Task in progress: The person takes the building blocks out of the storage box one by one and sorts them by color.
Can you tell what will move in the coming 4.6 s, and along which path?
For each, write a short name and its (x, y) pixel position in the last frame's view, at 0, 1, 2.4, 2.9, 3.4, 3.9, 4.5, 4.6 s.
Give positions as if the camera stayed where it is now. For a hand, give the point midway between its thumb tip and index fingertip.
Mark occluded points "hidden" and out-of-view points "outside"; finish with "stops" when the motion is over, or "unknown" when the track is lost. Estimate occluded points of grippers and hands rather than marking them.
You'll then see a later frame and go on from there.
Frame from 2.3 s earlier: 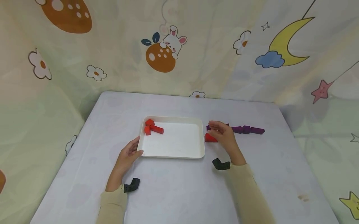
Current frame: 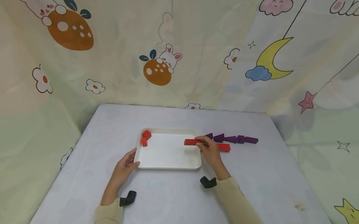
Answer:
long red block: (192, 142) (239, 147) stops
red cube block: (147, 134) (147, 134) (147, 134) (147, 134) (146, 134) (145, 135) (164, 133) (172, 133)
right hand: (197, 142) (245, 146) (174, 132) (155, 134) (151, 135) (148, 137) (167, 133) (175, 133)

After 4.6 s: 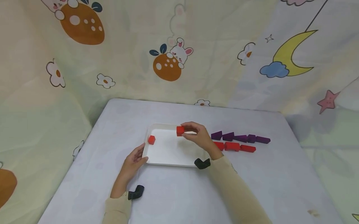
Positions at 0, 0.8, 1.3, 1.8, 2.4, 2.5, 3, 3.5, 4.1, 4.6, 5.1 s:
red cube block: (181, 131) (242, 138) (262, 144) (260, 148) stops
small red prism block: (151, 140) (151, 140) (151, 140) (151, 140) (151, 140) (151, 140) (151, 140) (151, 140) (151, 139) (155, 141) (190, 143)
right hand: (183, 130) (245, 139) (265, 144) (265, 148) (233, 139) (224, 138) (184, 137) (166, 140) (152, 140) (156, 142) (190, 143)

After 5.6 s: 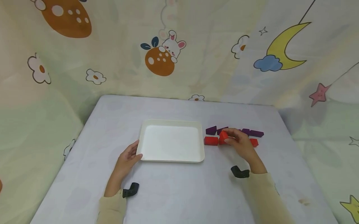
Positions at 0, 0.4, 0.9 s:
small red prism block: (224, 137) (248, 137) (262, 139)
right hand: (225, 135) (251, 136) (266, 138)

